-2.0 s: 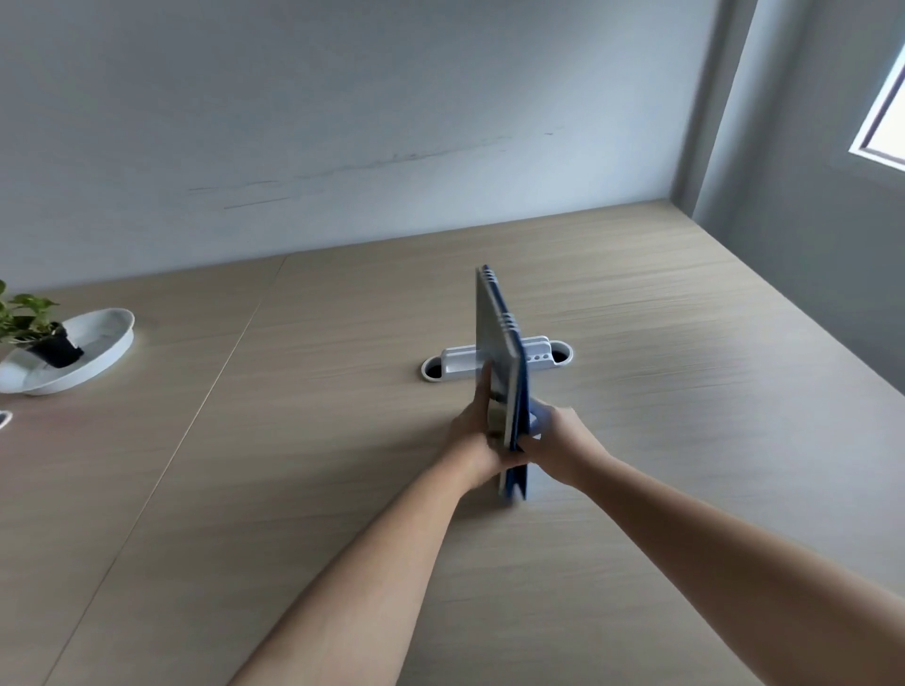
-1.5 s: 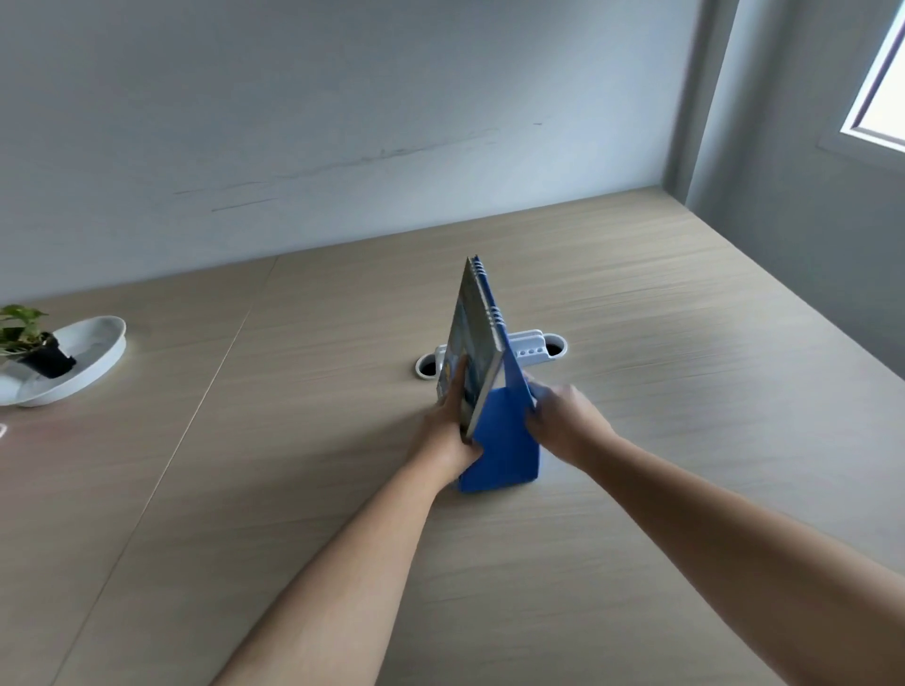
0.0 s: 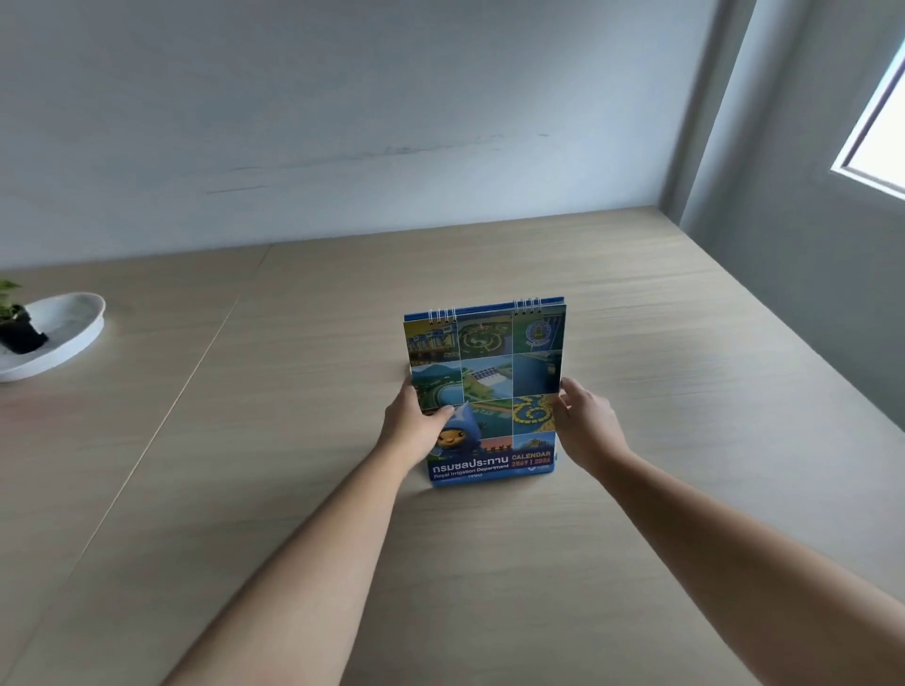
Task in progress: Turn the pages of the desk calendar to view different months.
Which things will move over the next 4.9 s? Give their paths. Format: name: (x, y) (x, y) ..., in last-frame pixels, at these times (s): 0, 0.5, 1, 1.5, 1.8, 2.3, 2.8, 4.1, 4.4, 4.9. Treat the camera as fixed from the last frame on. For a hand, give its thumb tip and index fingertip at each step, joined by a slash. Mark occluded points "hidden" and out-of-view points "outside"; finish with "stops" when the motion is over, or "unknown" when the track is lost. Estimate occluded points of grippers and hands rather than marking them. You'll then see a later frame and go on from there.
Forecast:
blue spiral-bound desk calendar: (488, 393) (491, 396) (505, 413) (494, 394) (495, 396) (496, 399) (497, 402) (502, 420) (505, 405) (502, 402)
left hand: (452, 404)/(429, 380) (442, 394)/(419, 376) (409, 384)/(431, 358) (439, 344)/(439, 342) (436, 344)/(437, 339) (430, 347)/(431, 346) (396, 300)/(430, 332) (416, 327)/(443, 351) (437, 370)/(448, 349) (436, 359)/(449, 348)
right hand: (558, 394)/(549, 398) (544, 421)/(551, 385) (581, 394)/(580, 370) (534, 264)/(538, 248) (561, 353)/(571, 321) (551, 401)/(562, 368) (640, 184)/(605, 194) (577, 376)/(580, 344) (608, 239)/(591, 242) (550, 286)/(555, 315)

